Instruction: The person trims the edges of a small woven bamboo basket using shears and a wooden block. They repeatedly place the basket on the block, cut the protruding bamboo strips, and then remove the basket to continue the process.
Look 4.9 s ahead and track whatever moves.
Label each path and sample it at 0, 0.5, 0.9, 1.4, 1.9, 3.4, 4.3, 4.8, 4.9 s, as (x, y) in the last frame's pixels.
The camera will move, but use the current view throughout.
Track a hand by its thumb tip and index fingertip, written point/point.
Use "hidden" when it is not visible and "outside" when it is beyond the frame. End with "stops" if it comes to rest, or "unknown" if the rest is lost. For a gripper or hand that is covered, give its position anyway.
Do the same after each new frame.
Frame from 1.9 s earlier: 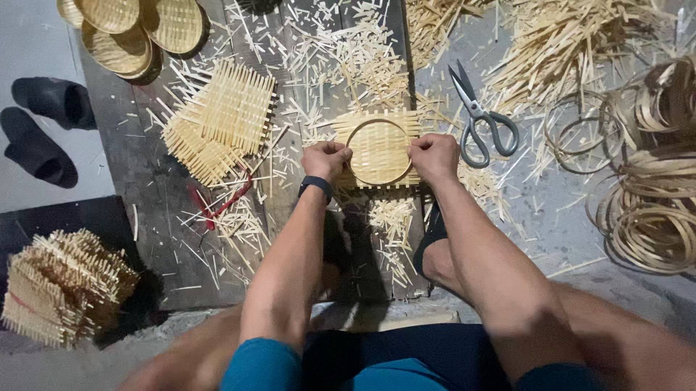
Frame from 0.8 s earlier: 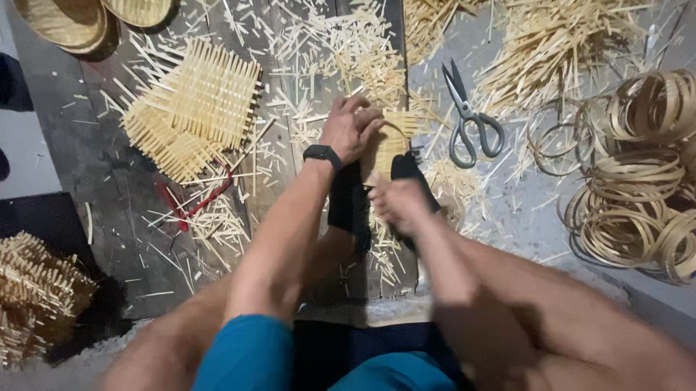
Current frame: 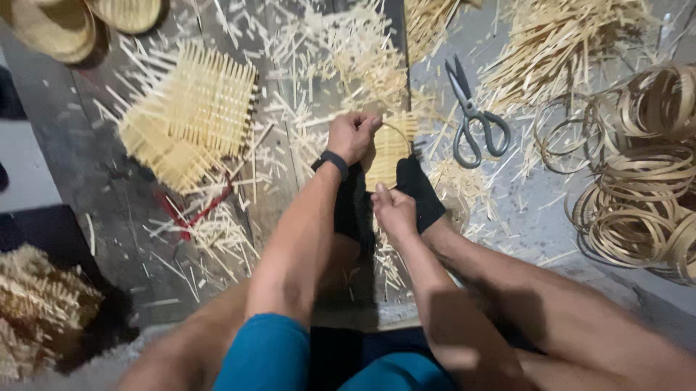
large grey shears: (471, 112) (471, 112) (471, 112) (466, 106) (453, 134) (438, 121) (431, 123) (432, 125) (436, 127)
round wooden block with handle: hidden hidden (370, 106) (375, 129) (378, 121) (386, 127) (387, 131) (384, 130) (377, 127)
woven bamboo basket mat: (387, 152) (386, 161) (389, 114) (384, 129) (389, 119) (383, 119) (385, 123) (380, 123) (376, 120)
thin bamboo ring: (384, 156) (385, 167) (381, 114) (374, 132) (377, 123) (384, 127) (386, 131) (383, 131) (377, 128)
left hand: (379, 120)/(372, 126) (376, 126)/(371, 134) (371, 139)/(380, 131) (380, 149)/(378, 111) (379, 155)/(378, 103) (391, 151)/(393, 112) (404, 150)/(403, 124) (396, 159)/(404, 134) (396, 154)/(392, 128)
right hand: (377, 184)/(373, 202) (402, 143)/(408, 152) (542, 102)/(553, 93) (467, 153)/(480, 130) (452, 157)/(471, 143) (449, 144)/(467, 122) (446, 142)/(462, 127) (448, 141)/(460, 123) (456, 137)/(462, 123)

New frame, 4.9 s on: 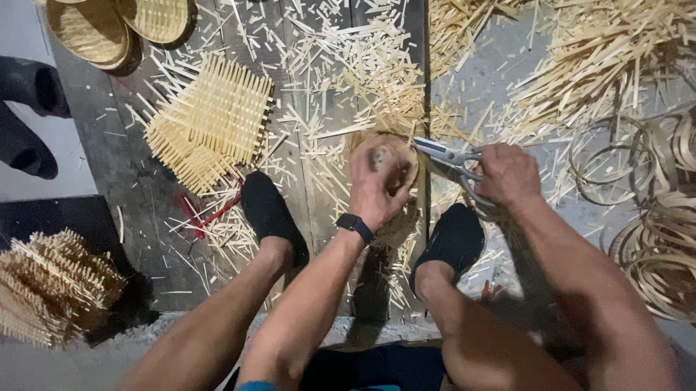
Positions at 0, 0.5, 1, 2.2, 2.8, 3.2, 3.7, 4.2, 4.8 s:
large grey shears: (454, 159) (458, 157) (461, 156) (525, 130) stops
round wooden block with handle: (386, 163) (389, 161) (395, 164) (410, 177) (405, 181) (404, 176) (423, 189) (450, 198) (395, 176)
woven bamboo basket mat: (385, 155) (388, 155) hidden hidden hidden hidden (415, 174) (251, 91) hidden
thin bamboo ring: (386, 163) (388, 161) (394, 163) (409, 170) (405, 181) (404, 176) (415, 175) (251, 91) hidden
left hand: (405, 191)/(402, 164) (394, 178)/(375, 144) (393, 183)/(405, 147) (391, 157)/(381, 155) (380, 180)/(393, 180) (380, 180)/(390, 177) (409, 176)/(407, 168) (225, 124)/(242, 105) (336, 152)/(323, 140)
right hand: (476, 170)/(484, 154) (478, 177)/(490, 165) (477, 172)/(493, 153) (436, 158)/(437, 157) (433, 189)/(435, 194) (431, 185)/(434, 188) (418, 196)/(422, 190) (467, 200)/(449, 189) (420, 188)/(415, 182)

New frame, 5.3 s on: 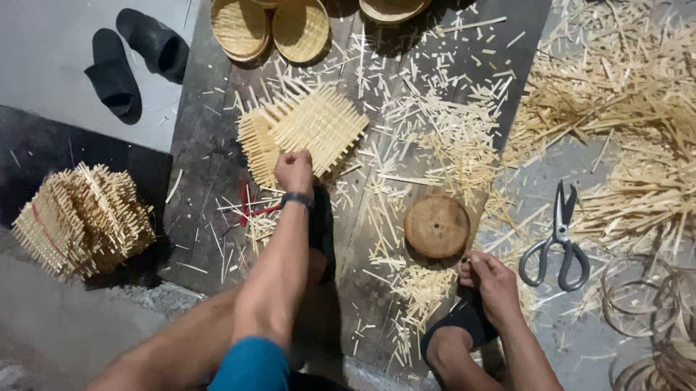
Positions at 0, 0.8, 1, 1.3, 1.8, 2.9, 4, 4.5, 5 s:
woven bamboo basket mat: (319, 128) (438, 216) (438, 217) (429, 216) (450, 233) stops
thin bamboo ring: hidden hidden hidden (655, 292) (551, 290) (456, 265) (455, 266) (453, 254) (450, 264)
left hand: (310, 150)/(305, 155) (403, 211)/(395, 205) (405, 211)/(397, 199) (396, 208)/(381, 186) (494, 245)/(501, 227) (432, 206)/(430, 214) (422, 215)/(413, 244) (420, 205)/(415, 220) (426, 212)/(420, 229)
right hand: (476, 256)/(467, 253) (469, 227)/(480, 216) (486, 230)/(496, 220) (600, 296)/(620, 295) (581, 296)/(579, 282) (520, 237)/(501, 257) (519, 234)/(508, 257) (511, 231)/(505, 259) (512, 233)/(485, 248)

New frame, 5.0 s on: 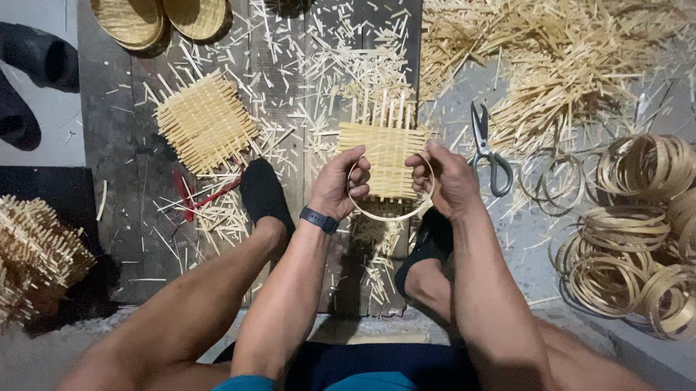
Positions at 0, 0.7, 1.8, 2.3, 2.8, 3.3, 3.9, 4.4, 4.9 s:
large grey shears: (484, 151) (484, 151) (484, 151) (484, 151) (484, 151) (484, 151) (484, 151) (483, 155) (456, 195)
woven bamboo basket mat: (382, 159) (382, 159) (382, 159) (382, 159) (395, 167) (384, 167) (404, 150) (397, 143) (405, 120)
thin bamboo ring: (390, 187) (385, 165) (381, 174) (380, 175) (391, 175) (381, 175) (382, 164) (384, 153) (392, 137)
left hand: (357, 147)/(356, 164) (352, 147)/(352, 149) (350, 170)/(345, 165) (352, 165)/(347, 165) (389, 140)/(389, 141) (379, 139)/(373, 147) (393, 181)/(404, 176) (389, 175)/(388, 133) (401, 149)/(382, 120)
right hand: (434, 142)/(416, 163) (418, 164)/(420, 159) (411, 170)/(415, 166) (408, 172)/(411, 170) (377, 202)/(374, 213) (401, 150)/(406, 165) (533, 192)/(541, 189) (477, 191)/(496, 177) (447, 210)/(460, 201)

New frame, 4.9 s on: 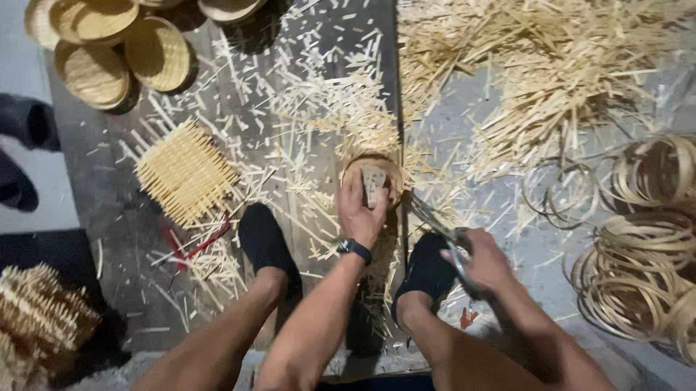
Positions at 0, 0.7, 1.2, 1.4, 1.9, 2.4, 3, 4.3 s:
large grey shears: (448, 236) (454, 211) (435, 204) (437, 203) (421, 189) (425, 195) (424, 192) (416, 189)
round wooden block with handle: (372, 182) (374, 195) (373, 198) (376, 197) (379, 200) (371, 200) stops
woven bamboo basket mat: (375, 176) (378, 186) (377, 189) (380, 190) (382, 193) (373, 194) stops
thin bamboo ring: (372, 182) (378, 195) (378, 198) (381, 197) (382, 199) (372, 200) stops
left hand: (384, 193)/(358, 167) (389, 201)/(358, 184) (388, 208)/(362, 185) (389, 212)/(367, 184) (376, 219)/(381, 180) (383, 225)/(388, 196) (382, 225)/(371, 183) (386, 222)/(387, 199)
right hand: (443, 248)/(457, 234) (462, 229)/(474, 215) (456, 220)/(463, 209) (448, 217)/(461, 201) (446, 207)/(457, 202) (446, 208)/(453, 201) (436, 208)/(455, 192) (439, 203)/(449, 197)

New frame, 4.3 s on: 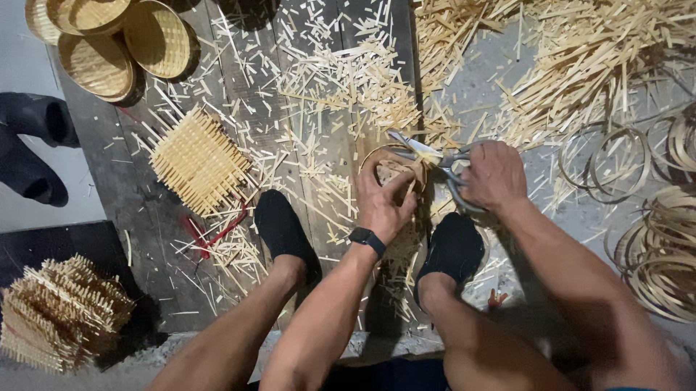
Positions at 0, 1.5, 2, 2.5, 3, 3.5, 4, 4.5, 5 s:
large grey shears: (444, 162) (502, 145) stops
round wooden block with handle: (391, 174) (401, 191) (393, 193) (396, 192) (412, 204) (431, 208) (440, 201) (406, 204) (389, 188)
woven bamboo basket mat: (391, 169) hidden hidden hidden (401, 193) (374, 206) (110, 22) hidden hidden
thin bamboo ring: (391, 174) (405, 184) (394, 192) (393, 190) (401, 193) (374, 206) (110, 22) hidden hidden
left hand: (410, 199)/(410, 175) (391, 157)/(390, 153) (377, 207)/(385, 202) (377, 203)/(379, 202) (397, 194)/(400, 184) (332, 175)/(322, 166) (202, 109)/(208, 99) (388, 191)/(386, 182) (237, 189)/(219, 174)
right hand: (469, 176)/(480, 169) (427, 176)/(427, 178) (426, 199)/(424, 200) (429, 197)/(426, 196) (411, 214)/(416, 200) (453, 207)/(435, 190) (460, 200)/(441, 190) (429, 194)/(415, 190) (418, 199)/(412, 192)

